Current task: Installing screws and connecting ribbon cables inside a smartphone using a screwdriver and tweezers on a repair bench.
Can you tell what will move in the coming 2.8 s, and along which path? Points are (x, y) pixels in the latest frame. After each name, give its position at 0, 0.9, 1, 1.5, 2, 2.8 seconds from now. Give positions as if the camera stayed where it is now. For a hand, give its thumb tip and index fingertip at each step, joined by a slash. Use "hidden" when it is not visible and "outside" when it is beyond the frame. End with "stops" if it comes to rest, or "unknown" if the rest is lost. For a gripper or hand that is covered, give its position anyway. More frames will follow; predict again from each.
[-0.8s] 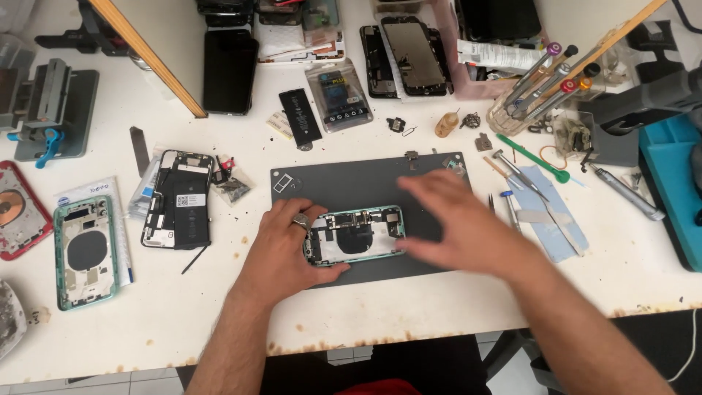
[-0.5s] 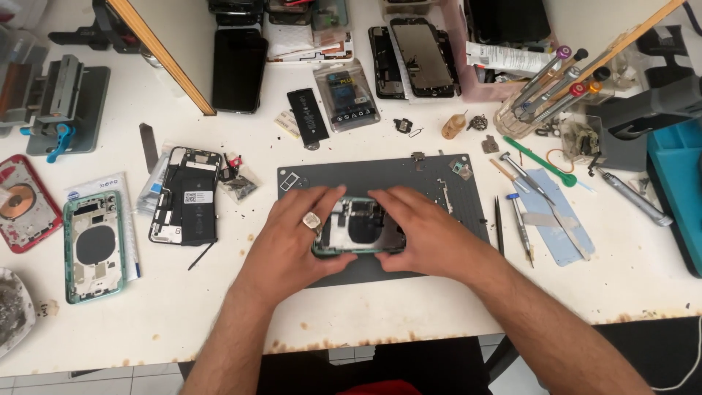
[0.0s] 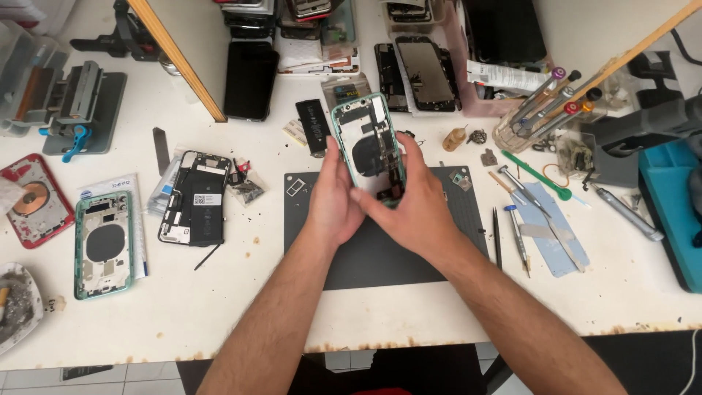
open green smartphone with logic board: (370, 151) (357, 161) (357, 161) (357, 162) (356, 160) (363, 161)
left hand: (330, 132)/(379, 126) (326, 142)/(377, 149) (325, 141)/(376, 150) (326, 139)/(375, 150) (325, 138)/(375, 149) (330, 141)/(381, 149)
right hand: (352, 194)/(396, 131) (378, 212)/(373, 194) (378, 211)/(373, 193) (380, 216)/(376, 198) (377, 212)/(376, 195) (383, 205)/(380, 202)

